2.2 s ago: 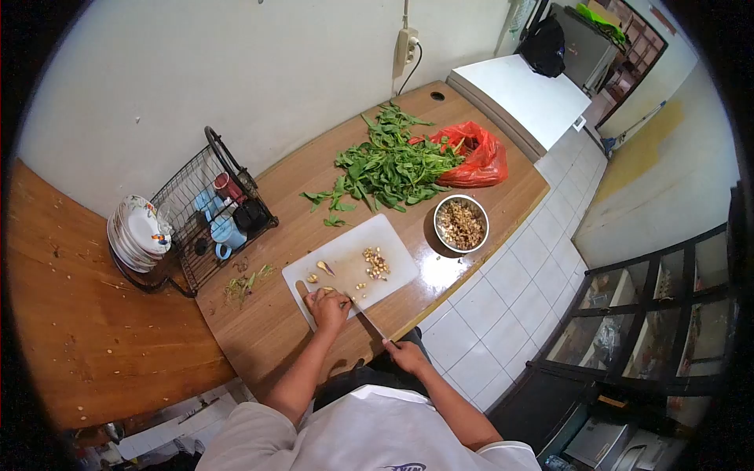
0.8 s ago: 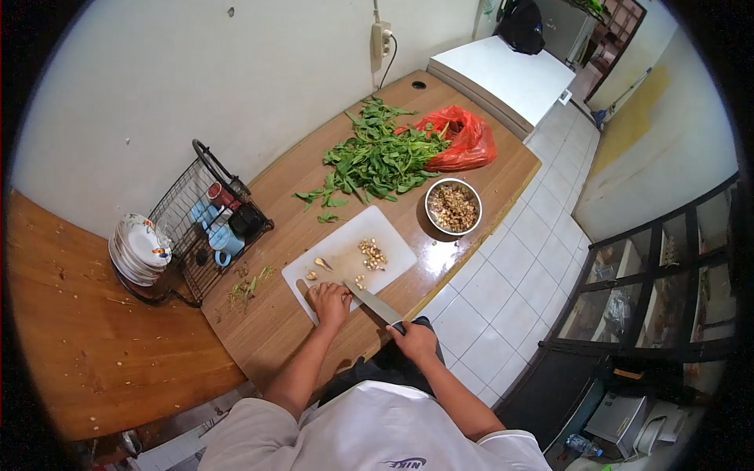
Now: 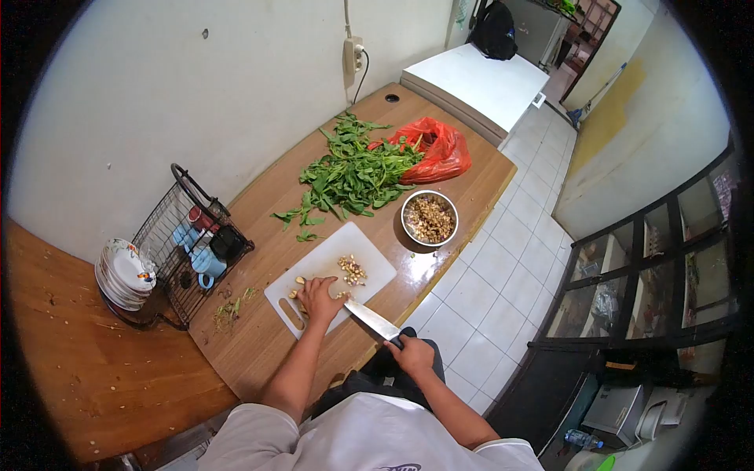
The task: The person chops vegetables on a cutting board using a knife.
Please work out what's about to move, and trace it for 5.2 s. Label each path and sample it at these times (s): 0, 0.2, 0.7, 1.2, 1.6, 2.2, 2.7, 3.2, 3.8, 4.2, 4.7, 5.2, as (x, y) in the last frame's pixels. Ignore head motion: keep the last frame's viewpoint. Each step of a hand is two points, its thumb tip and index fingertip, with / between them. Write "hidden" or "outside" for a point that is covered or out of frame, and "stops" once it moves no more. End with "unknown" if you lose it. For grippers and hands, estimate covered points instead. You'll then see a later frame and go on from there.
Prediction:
kitchen knife: (377, 323) (370, 326) (354, 311) (365, 312) (359, 324) (358, 324) (353, 309) (359, 320) (357, 322) (353, 315) (357, 323) (347, 314)
small garlic clove: (303, 307) (304, 309) (308, 311) (304, 308) (313, 298) (332, 296) (331, 297) stops
left hand: (348, 296)/(336, 280) (333, 290)/(326, 286) (316, 310)/(313, 308) (312, 309)/(307, 303) (314, 302)/(312, 297) (334, 299)/(331, 297) (334, 300)/(332, 298) (333, 300)/(330, 297) (333, 303)/(330, 300) stops
right hand: (386, 344)/(401, 345) (385, 347)/(398, 352) (371, 328)/(380, 334) (377, 332)/(389, 334) (376, 344)/(387, 348) (371, 338)/(379, 356) (364, 325)/(379, 335) (369, 336)/(381, 347) (369, 341)/(378, 350) (363, 333)/(374, 341) stops

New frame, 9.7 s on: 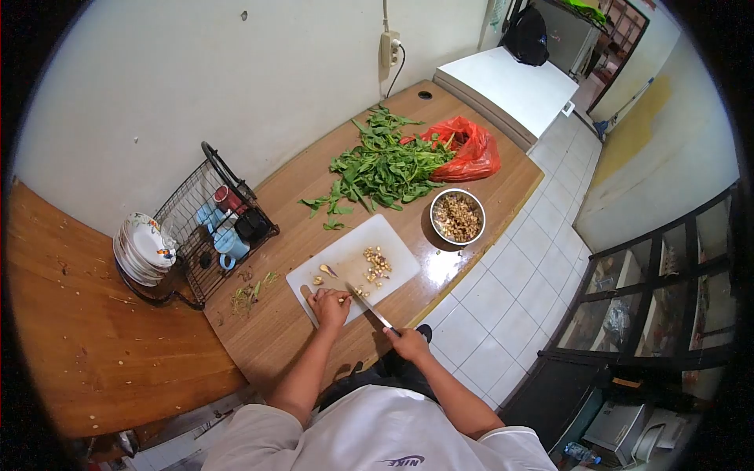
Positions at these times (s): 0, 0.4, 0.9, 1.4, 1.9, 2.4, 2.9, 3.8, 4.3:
kitchen knife: (372, 310) (378, 320) (375, 320) (377, 310) (387, 313) (377, 321) (378, 294) (383, 317) (377, 320)
garlic clove with long stem: (326, 268) (326, 268) (326, 268) (326, 268) (326, 268) (326, 268) (326, 268) (355, 286) (356, 291)
small garlic clove: (344, 298) (347, 297) (346, 297) (343, 297) (360, 288) hidden hidden hidden hidden
left hand: (349, 299)/(347, 297) (348, 299)/(347, 298) (347, 299)/(346, 297) (347, 295)/(345, 295) (366, 291)/(362, 285) (349, 284)/(346, 282) (338, 297)/(335, 296) (357, 291)/(351, 291) (353, 292)/(351, 293)
right hand: (385, 329)/(395, 337) (389, 338)/(399, 346) (385, 336)/(395, 344) (387, 331)/(400, 336) (394, 333)/(407, 337) (392, 341)/(402, 350) (391, 312)/(400, 324) (396, 334)/(400, 351) (385, 334)/(385, 349)

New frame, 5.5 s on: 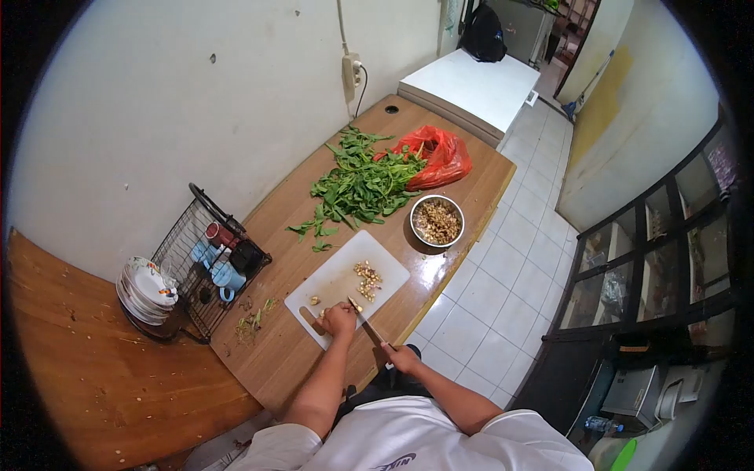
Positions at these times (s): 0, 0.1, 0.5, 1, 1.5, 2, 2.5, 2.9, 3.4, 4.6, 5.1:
kitchen knife: (372, 329) (371, 327) (354, 307) (368, 308) (408, 308) (395, 314) (385, 324) (381, 320) (385, 322) (381, 318) (378, 314)
right hand: (380, 344)/(387, 357) (380, 344)/(388, 356) (367, 320)/(379, 334) (392, 316)/(397, 337) (413, 319)/(416, 338) (406, 327)/(410, 345) (398, 336)/(406, 351) (393, 333)/(398, 339) (397, 338)/(406, 348) (394, 328)/(402, 337) (390, 327)/(402, 336)

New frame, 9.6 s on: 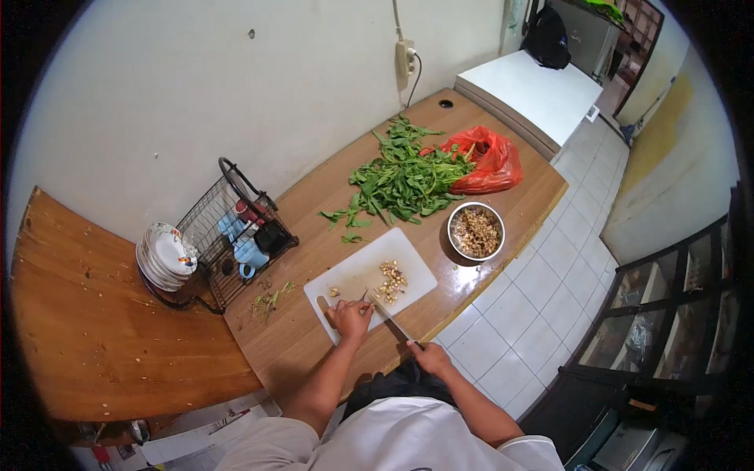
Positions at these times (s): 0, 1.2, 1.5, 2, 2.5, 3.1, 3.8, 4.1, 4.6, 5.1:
kitchen knife: (397, 326) (390, 329) (393, 325) (391, 332) (391, 331) (395, 332) (396, 326) (405, 324) (423, 328) (418, 336)
left hand: (371, 308)/(368, 308) (367, 310)/(365, 309) (367, 312)/(365, 311) (366, 312)/(365, 309) (367, 309)/(366, 308) (367, 307)/(365, 308) (372, 307)/(370, 305) (379, 300)/(369, 289) (383, 306)/(372, 294) (362, 294)/(356, 287)
right hand: (408, 344)/(415, 351) (399, 346)/(408, 350) (403, 344)/(416, 353) (402, 348)/(409, 353) (400, 346)/(406, 350) (404, 352)/(415, 357) (404, 345)/(412, 350) (409, 345)/(424, 349) (429, 354)/(437, 361) (422, 365)/(431, 372)

